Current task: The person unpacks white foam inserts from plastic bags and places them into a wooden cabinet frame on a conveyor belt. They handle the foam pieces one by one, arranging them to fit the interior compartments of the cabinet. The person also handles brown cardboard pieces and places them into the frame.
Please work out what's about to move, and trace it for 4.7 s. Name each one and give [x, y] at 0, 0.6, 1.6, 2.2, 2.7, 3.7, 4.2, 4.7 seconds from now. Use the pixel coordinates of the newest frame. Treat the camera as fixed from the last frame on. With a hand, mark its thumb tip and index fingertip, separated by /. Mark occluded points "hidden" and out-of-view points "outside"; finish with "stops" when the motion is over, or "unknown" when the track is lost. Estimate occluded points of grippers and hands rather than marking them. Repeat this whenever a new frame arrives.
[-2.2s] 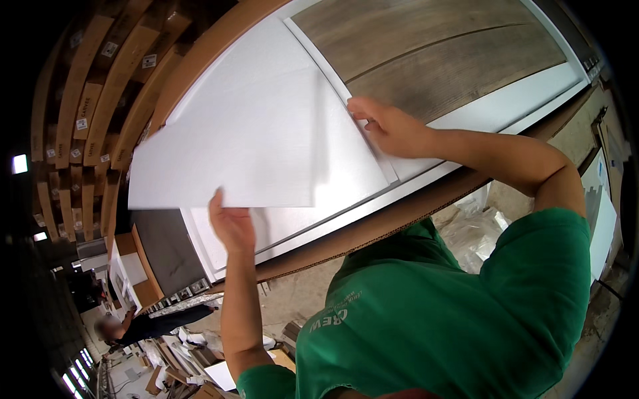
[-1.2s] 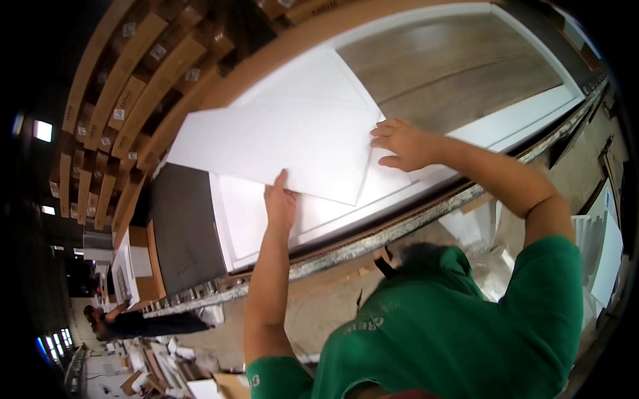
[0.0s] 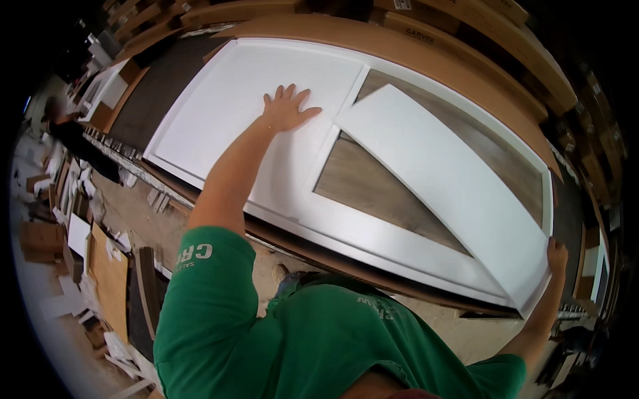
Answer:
white foam sheet: [454, 180] [458, 146] [477, 132] stops
left hand: [316, 114]/[305, 91] [401, 167]/[409, 134] [365, 103]/[362, 82] [331, 93]/[327, 79] [474, 301]/[481, 296] [498, 367]/[499, 366] [482, 374]/[482, 374] [492, 354]/[492, 352]
right hand: [553, 234]/[554, 246] [497, 189]/[500, 172] [472, 210]/[478, 193] [395, 358]/[405, 356] [359, 388]/[356, 389] [396, 386]/[390, 385] [393, 381]/[386, 380] [427, 391]/[423, 390]

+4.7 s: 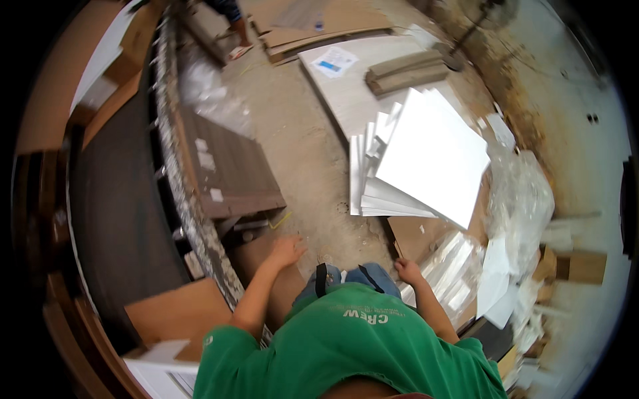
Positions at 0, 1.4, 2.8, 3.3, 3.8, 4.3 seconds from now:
narrow brown wooden plank: [411, 78] [411, 78] [411, 78] [411, 78] [411, 78] [394, 94]
left hand: [307, 250]/[303, 240] [312, 261]/[305, 258] [255, 185]/[253, 188] [297, 95]/[293, 98] [303, 104]/[302, 102] [299, 101]/[299, 99]
right hand: [397, 265]/[398, 262] [346, 185]/[347, 185] [350, 106]/[357, 107] [370, 96]/[381, 99] [382, 95]/[396, 94] [399, 92]/[398, 99]

